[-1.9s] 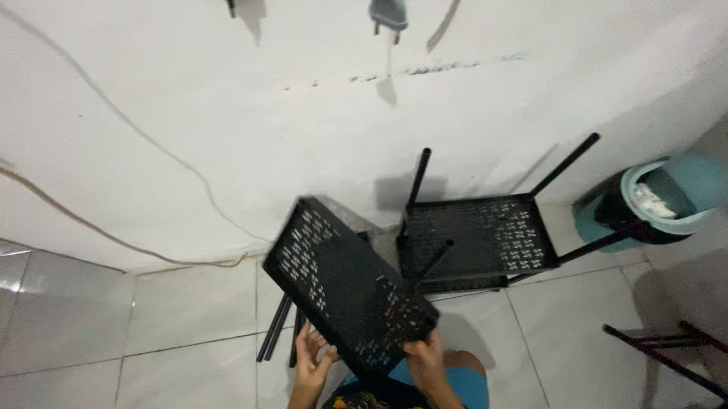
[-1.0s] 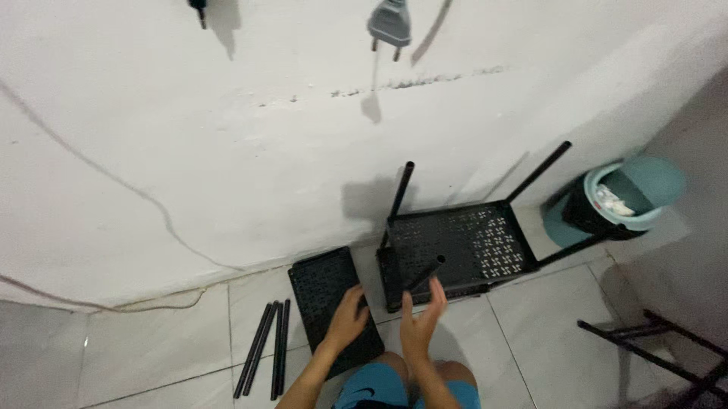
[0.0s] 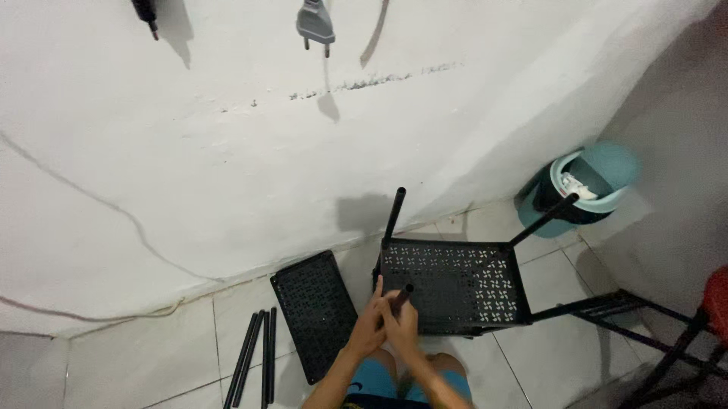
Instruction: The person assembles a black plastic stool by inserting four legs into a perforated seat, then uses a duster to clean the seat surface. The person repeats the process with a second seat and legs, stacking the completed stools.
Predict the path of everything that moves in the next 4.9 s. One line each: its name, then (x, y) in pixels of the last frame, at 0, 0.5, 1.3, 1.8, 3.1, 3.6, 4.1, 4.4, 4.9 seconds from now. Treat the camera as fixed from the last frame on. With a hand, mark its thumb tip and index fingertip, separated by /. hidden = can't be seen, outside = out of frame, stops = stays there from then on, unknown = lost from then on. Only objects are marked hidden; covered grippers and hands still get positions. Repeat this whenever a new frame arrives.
black perforated tray: (452, 284) (448, 294) (456, 309) (454, 308) (452, 311) (454, 311) (451, 309) (446, 309) (438, 306)
black plastic leg tube: (400, 301) (388, 314) (372, 238) (373, 254) (370, 267) (375, 263) (371, 265) (375, 262) (471, 254)
black plastic leg tube: (394, 216) (394, 216) (393, 228) (389, 234) (392, 238) (397, 236) (395, 242) (424, 191) (476, 248)
left hand: (395, 317)/(398, 297) (392, 313)/(386, 300) (396, 255)/(390, 234) (379, 257)/(380, 253) (381, 270)/(383, 262) (383, 268)/(386, 260) (382, 268)/(382, 265) (380, 267)/(385, 258) (468, 269)/(473, 247)
right hand: (380, 300)/(378, 300) (370, 319)/(380, 325) (381, 252)/(402, 222) (378, 237)/(378, 240) (372, 245)/(386, 256) (382, 241)/(384, 246) (377, 240)/(384, 254) (410, 205)/(410, 212) (497, 256)/(538, 253)

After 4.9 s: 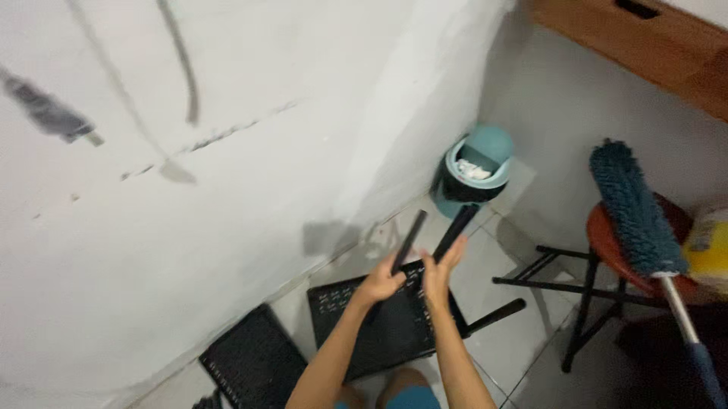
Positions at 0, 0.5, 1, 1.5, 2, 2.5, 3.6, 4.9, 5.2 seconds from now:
black perforated tray: (387, 319) (377, 317) (376, 317) (374, 317) (369, 308) (369, 308) (361, 308) (365, 303) (372, 304)
black plastic leg tube: (398, 259) (412, 237) (414, 245) (413, 244) (394, 236) (403, 271) (425, 279) (419, 272) (355, 301)
black plastic leg tube: (404, 250) (418, 228) (424, 234) (420, 234) (401, 224) (407, 269) (430, 278) (422, 270) (360, 298)
black plastic leg tube: (453, 234) (446, 230) (449, 228) (449, 228) (452, 236) (422, 274) (447, 285) (434, 275) (369, 305)
black plastic leg tube: (496, 316) (496, 316) (496, 316) (496, 316) (496, 316) (496, 316) (471, 301) (486, 246) (370, 303)
left hand: (403, 272)/(402, 249) (410, 249)/(408, 250) (409, 264)/(406, 258) (410, 258)/(400, 257) (407, 246)/(406, 245) (416, 287)/(418, 286) (426, 300)/(419, 287) (423, 299)/(413, 280) (374, 291)/(381, 284)
right hand: (424, 251)/(459, 236) (428, 233)/(425, 240) (428, 232)/(428, 250) (430, 228)/(423, 241) (430, 256)/(440, 250) (459, 312)/(485, 317) (444, 299)/(448, 305) (477, 264)/(459, 263) (383, 314)/(382, 298)

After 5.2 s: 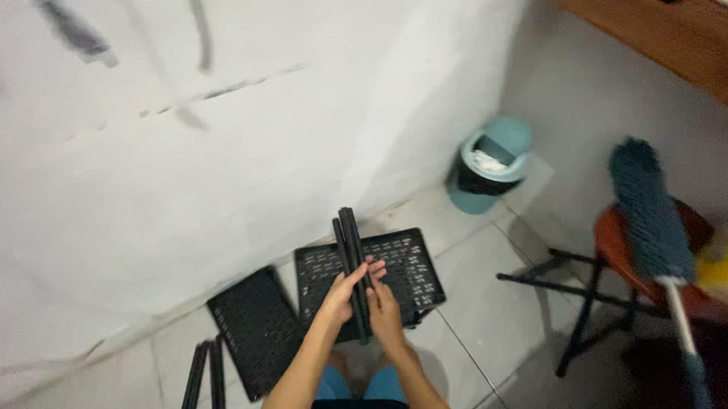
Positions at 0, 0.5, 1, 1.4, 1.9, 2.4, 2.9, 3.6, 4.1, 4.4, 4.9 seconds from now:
black perforated tray: (369, 282) (369, 282) (369, 282) (369, 282) (366, 284) (369, 285) (373, 289) (382, 287) (379, 286) (373, 290) (351, 314)
black plastic leg tube: (346, 273) (215, 351) (218, 374) hidden hidden hidden hidden hidden hidden hidden hidden
black plastic leg tube: (351, 270) (217, 349) (221, 371) hidden hidden hidden hidden hidden hidden hidden hidden
black plastic leg tube: (355, 270) (220, 348) (224, 368) hidden hidden hidden hidden hidden hidden hidden hidden
black plastic leg tube: (358, 273) (203, 355) (204, 374) hidden hidden hidden hidden hidden hidden hidden hidden
left hand: (365, 265)/(373, 261) (238, 348)/(229, 347) (229, 378)/(211, 378) (225, 359)/(213, 350) (315, 338)/(304, 321) (323, 333)/(315, 323) (293, 302)/(292, 282) (310, 273)/(314, 271) (303, 265)/(304, 257) (349, 221)/(349, 221) (428, 261)/(417, 258)
right hand: (372, 290)/(373, 275) (254, 368)/(254, 357) (286, 390)/(291, 383) (276, 376)/(278, 371) (293, 336)/(307, 324) (296, 324)/(308, 322) (289, 280)/(305, 269) (301, 263)/(303, 257) (331, 233)/(331, 226) (429, 236)/(419, 240) (414, 254)/(409, 251)

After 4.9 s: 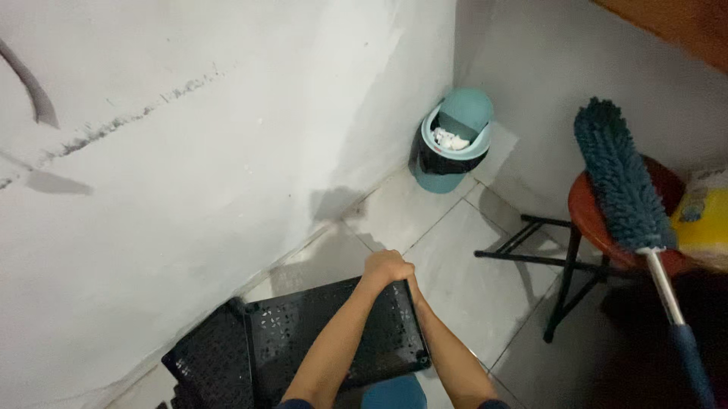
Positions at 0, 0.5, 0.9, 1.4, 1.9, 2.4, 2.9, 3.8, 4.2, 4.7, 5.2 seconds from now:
black perforated tray: (337, 339) (337, 358) (308, 314) (313, 290) (310, 292) (347, 269) (406, 296) (390, 197) (392, 193) (386, 181) (410, 174)
black tray with four legs attached: hidden (335, 308) hidden hidden hidden (343, 334) stops
blue microfiber duster: (644, 233) (644, 233) (644, 233) (644, 233) (644, 233) (644, 233) (644, 233) (481, 303) (488, 292) (482, 319) (478, 352)
left hand: (408, 267)/(396, 263) (408, 274)/(396, 279) (376, 235)/(369, 243) (402, 299)/(402, 279) (406, 300)/(402, 288) (435, 344)/(435, 341) (321, 288)/(304, 274) (370, 205)/(358, 180) (357, 214)/(347, 183) (336, 211)/(329, 172) (351, 200)/(343, 183)
right hand: (393, 259)/(387, 256) (389, 251)/(384, 256) (405, 302)/(395, 310) (404, 292)/(391, 286) (384, 285)/(393, 280) (431, 280)/(421, 280) (484, 296)/(474, 294) (482, 350)/(490, 320) (477, 321)/(485, 301) (491, 360)/(496, 340) (482, 392)/(479, 349)

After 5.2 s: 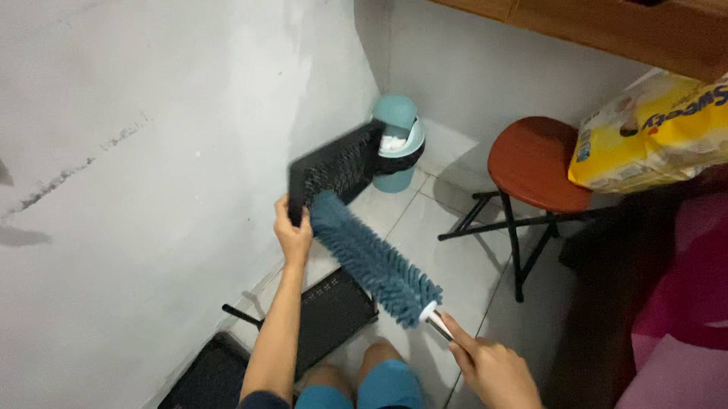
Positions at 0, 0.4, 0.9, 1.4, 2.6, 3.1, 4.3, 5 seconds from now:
black perforated tray: (336, 170) (319, 183) (293, 183) (359, 259) (397, 279) stops
black tray with four legs attached: (322, 318) (322, 318) (322, 318) (322, 318) (299, 335) (312, 283) (312, 275) (308, 277)
blue microfiber duster: (412, 298) (437, 269) (391, 289) (390, 263) (389, 307) (381, 294) (363, 270) (363, 275)
left hand: (302, 210)/(291, 196) (282, 208)/(273, 203) (266, 210)/(253, 206) (311, 223)/(313, 223) (275, 380)/(265, 374) (301, 316)/(290, 308) (308, 311)/(301, 303) (307, 312)/(297, 304)
right hand: (452, 348)/(444, 312) (471, 306)/(471, 289) (439, 332)/(429, 303) (415, 291)/(409, 275) (439, 341)/(434, 320) (389, 318)/(392, 304) (373, 296)/(372, 283) (377, 301)/(375, 277)

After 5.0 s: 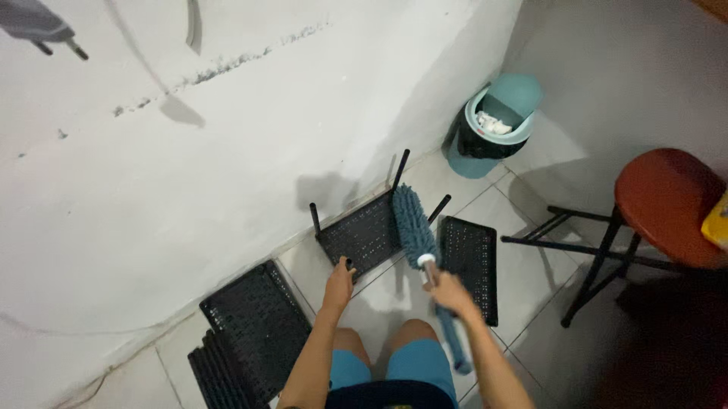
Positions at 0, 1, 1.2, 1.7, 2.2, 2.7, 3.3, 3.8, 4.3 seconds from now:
black perforated tray: (257, 325) (257, 325) (257, 325) (266, 331) (202, 366) outside outside outside outside
blue microfiber duster: (423, 253) (408, 258) (389, 256) (430, 284) (295, 364) outside outside outside outside
left hand: (352, 267)/(345, 256) (339, 268)/(332, 252) (330, 278)/(316, 263) (269, 368)/(251, 371) (211, 403)/(194, 396) outside outside outside outside
right hand: (427, 282)/(431, 258) (420, 264)/(407, 250) (429, 277)/(409, 257) (489, 334)/(470, 301) (357, 392)/(336, 362) outside outside outside outside/(170, 402)

